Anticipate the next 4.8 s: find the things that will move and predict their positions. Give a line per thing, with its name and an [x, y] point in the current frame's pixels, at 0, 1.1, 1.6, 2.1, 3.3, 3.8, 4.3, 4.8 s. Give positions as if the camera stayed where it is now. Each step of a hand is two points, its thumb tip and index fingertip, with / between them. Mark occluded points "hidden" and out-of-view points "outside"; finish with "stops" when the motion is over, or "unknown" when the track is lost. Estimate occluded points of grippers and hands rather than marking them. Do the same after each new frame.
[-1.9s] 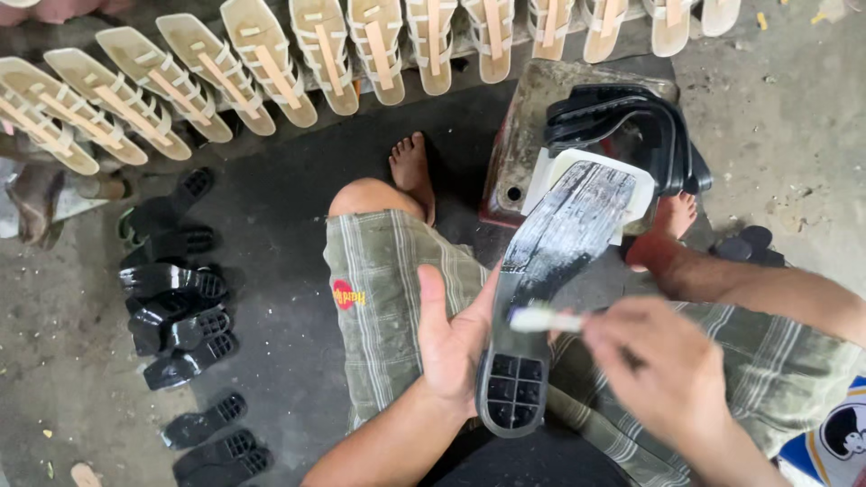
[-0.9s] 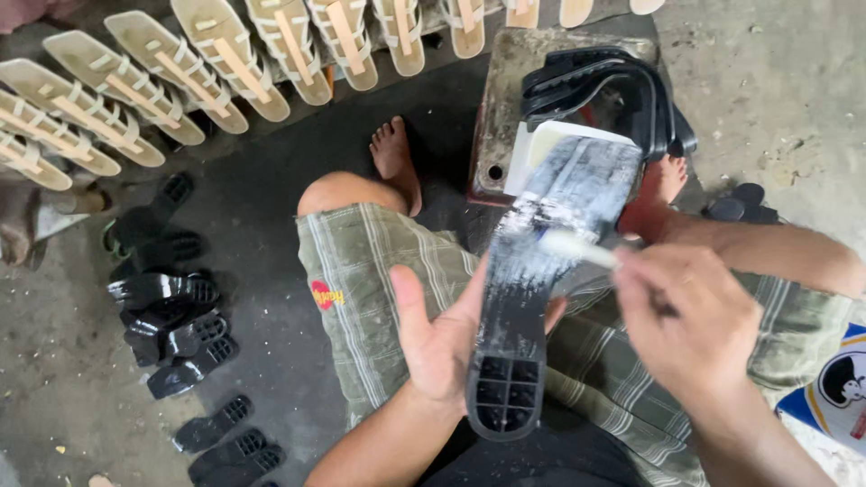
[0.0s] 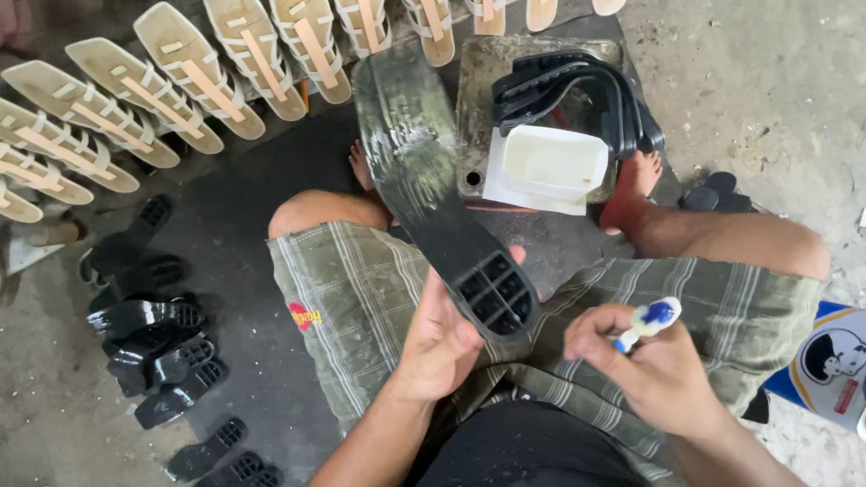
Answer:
white and blue toothbrush: [641, 327] [580, 297] [588, 306] [565, 317] hidden hidden hidden [668, 67]
black rubber shoe sole: [433, 203] [451, 220] [328, 254] [403, 407] outside outside outside hidden
left hand: [469, 329]/[471, 238] [469, 333]/[486, 282] [465, 355]/[466, 271] [469, 310]/[441, 282] [196, 461]/[195, 425] outside [307, 339]/[315, 310] [351, 348]/[277, 295]
right hand: [582, 338]/[578, 344] [592, 313]/[589, 293] [600, 318]/[608, 305] [581, 330]/[587, 320] unknown

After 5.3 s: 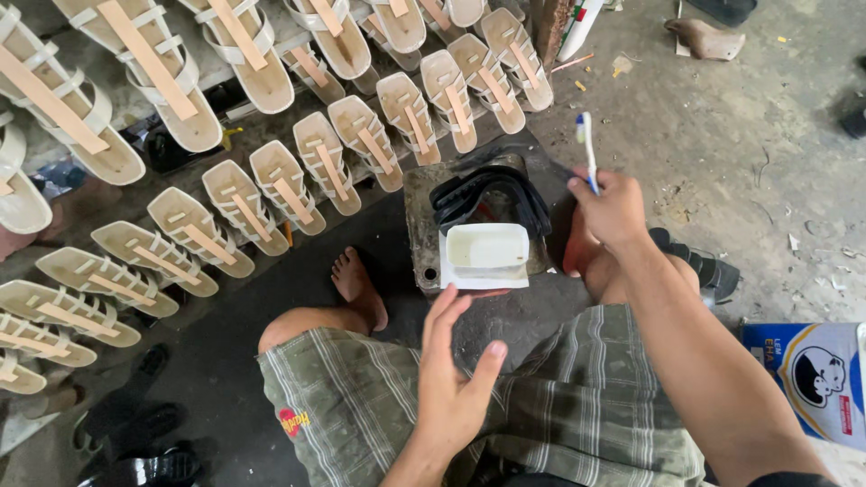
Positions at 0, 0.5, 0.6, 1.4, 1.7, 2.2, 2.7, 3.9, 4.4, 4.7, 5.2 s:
white and blue toothbrush: [590, 157] [583, 372] [557, 269] [556, 283] [517, 347] [523, 311] [526, 309] [507, 251] [522, 366] [512, 393] [509, 374]
black rubber shoe sole: [507, 184] [415, 323] [451, 417] [455, 415] [481, 419] [486, 424] [468, 426] [480, 422] [464, 383] stops
left hand: [497, 345]/[465, 300] [432, 309]/[428, 279] [461, 391]/[476, 362] [457, 434]/[463, 369] [493, 442]/[487, 356] [495, 461]/[495, 373] [477, 457]/[477, 377] [474, 455]/[483, 382] [464, 425]/[469, 354] [466, 443]/[456, 345] [421, 416]/[459, 339]
right hand: [570, 180]/[575, 172] [520, 378]/[529, 345] [551, 295]/[568, 272] [573, 291]/[569, 280] [528, 354]/[521, 341] [538, 324]/[533, 309] [542, 320]/[538, 307] [518, 254]/[520, 249] [533, 368]/[524, 354] [527, 391]/[522, 380] [525, 375]/[521, 364]

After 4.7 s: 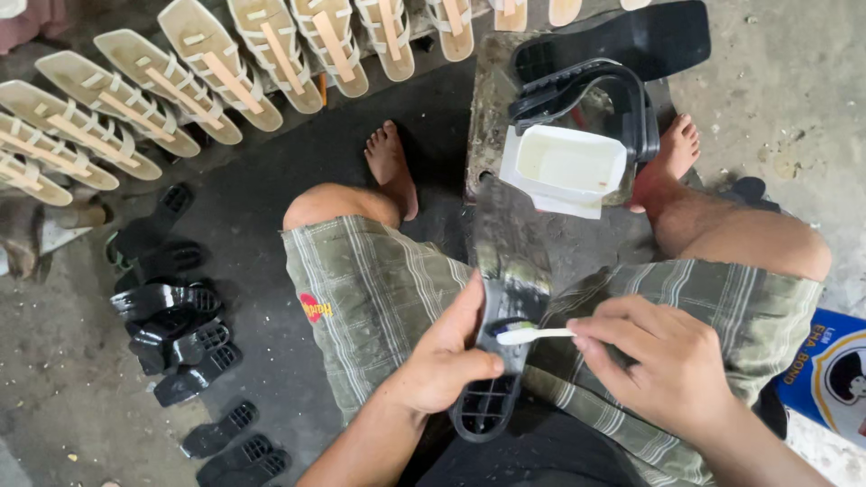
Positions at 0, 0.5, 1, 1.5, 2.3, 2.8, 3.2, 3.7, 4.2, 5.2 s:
white and blue toothbrush: [562, 333] [563, 313] [570, 308] [617, 354] [611, 170] [595, 301] [583, 335] [579, 329] [568, 323] hidden
black rubber shoe sole: [506, 311] [513, 315] [510, 316] [503, 267] [484, 249] [490, 245] [429, 259] [430, 388] [449, 393] [262, 347]
left hand: [497, 368]/[505, 264] [466, 345]/[517, 262] [393, 295]/[511, 264] [422, 278]/[512, 234] [488, 333]/[498, 288] [487, 334]/[512, 284] [478, 353]/[477, 272] [506, 351]/[482, 326] [496, 356]/[475, 347] [220, 360]/[245, 354]
right hand: [579, 335]/[578, 323] [581, 318]/[582, 306] [586, 318]/[588, 305] [563, 371]/[565, 330] [626, 186]/[624, 173] [599, 316]/[597, 294] [599, 331]/[602, 320] [585, 329]/[589, 316] [578, 339]/[582, 323] unknown

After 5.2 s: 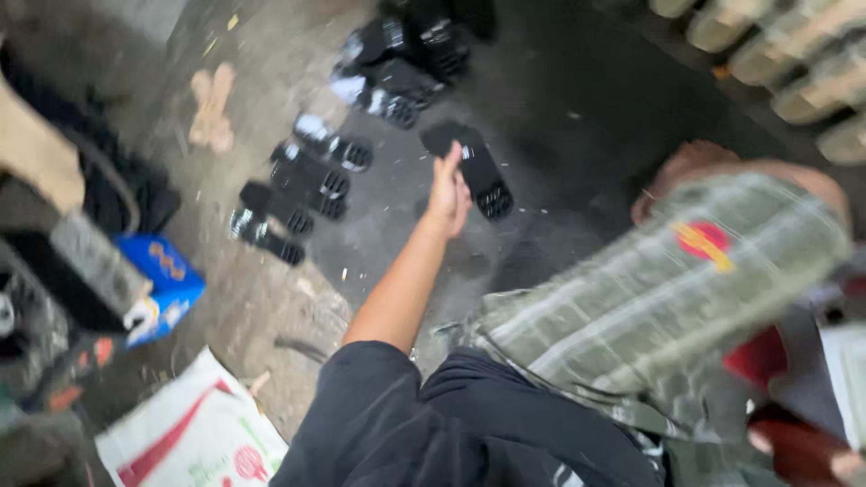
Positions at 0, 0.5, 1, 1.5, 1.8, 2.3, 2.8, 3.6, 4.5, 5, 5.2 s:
black rubber shoe sole: [471, 165] [320, 169] hidden hidden hidden hidden hidden [584, 245] stops
black rubber shoe sole: outside outside outside outside outside outside [702, 424] outside [765, 461] [752, 454] [753, 459]
left hand: [454, 135]/[444, 147] [275, 174]/[307, 172] [621, 249]/[624, 228] [848, 410]/outside outside outside [757, 359]/[773, 417] [797, 374]/[855, 484] [808, 350]/outside [815, 342]/outside [815, 347]/outside

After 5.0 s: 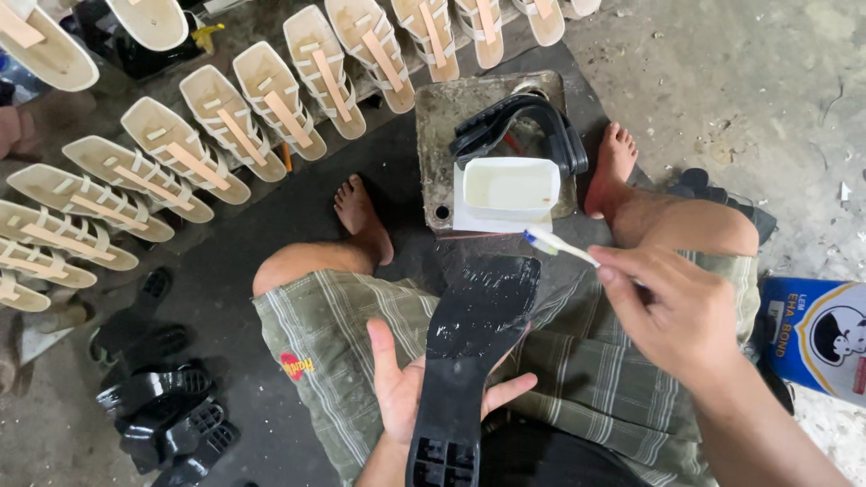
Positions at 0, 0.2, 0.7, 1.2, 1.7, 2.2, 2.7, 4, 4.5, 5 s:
white and blue toothbrush: [582, 254] [568, 275] [562, 240] [570, 237] [579, 216] [513, 322] [514, 330] [588, 385] [567, 293] [558, 195]
black rubber shoe sole: [460, 372] [464, 374] [469, 373] [451, 342] [449, 314] [481, 307] [480, 310] [469, 290] [441, 264] [439, 256]
left hand: [365, 324]/[488, 298] [368, 325]/[492, 305] [374, 327]/[496, 311] [367, 309]/[455, 280] [346, 311]/[444, 268] [366, 314]/[469, 263] [360, 326]/[471, 259] [343, 315]/[460, 263] [452, 346]/[465, 278] [436, 329]/[455, 300]
right hand: [604, 274]/[602, 258] [600, 276]/[594, 262] [587, 255]/[583, 240] [581, 252]/[580, 245] [600, 221]/[599, 213] [535, 324]/[536, 315] [533, 329]/[533, 322] [570, 403]/[555, 360] [557, 321]/[557, 288] [581, 207]/[580, 198]

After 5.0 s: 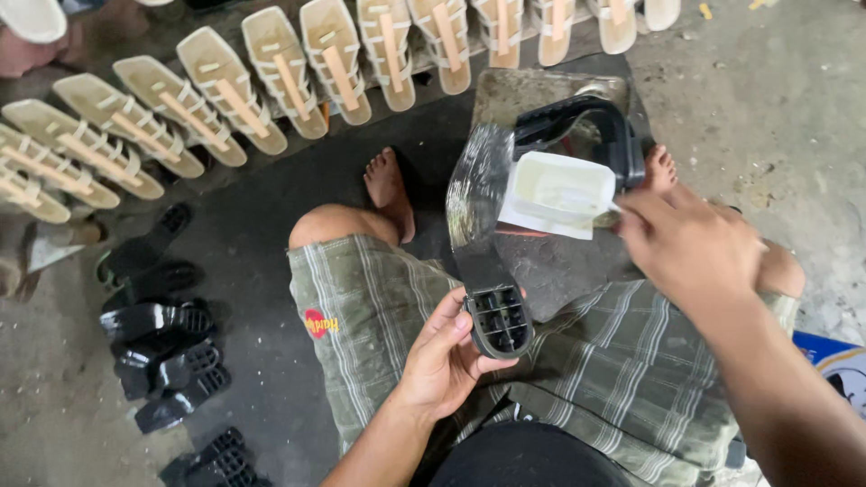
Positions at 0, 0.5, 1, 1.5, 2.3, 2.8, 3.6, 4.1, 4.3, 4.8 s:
white and blue toothbrush: [609, 206] [588, 307] [608, 311] [567, 335] hidden hidden [702, 76] [666, 99] [655, 95] [751, 138]
black rubber shoe sole: [479, 243] [489, 238] [387, 280] [441, 383] [252, 281] outside hidden hidden hidden hidden
black rubber shoe sole: hidden hidden hidden hidden hidden hidden [581, 111] [601, 109] [599, 108] [716, 101]
left hand: [466, 315]/[487, 290] [478, 338]/[494, 304] [488, 365]/[487, 281] [453, 315]/[444, 296] [250, 314]/[231, 281] outside [355, 341]/[307, 296] [461, 320]/[444, 281] [515, 335]/[507, 295] [585, 294]/[558, 233]
right hand: [631, 222]/[630, 213] [609, 325]/[605, 308] [617, 315]/[626, 303] [586, 331]/[594, 328] [589, 252]/[595, 244] unknown

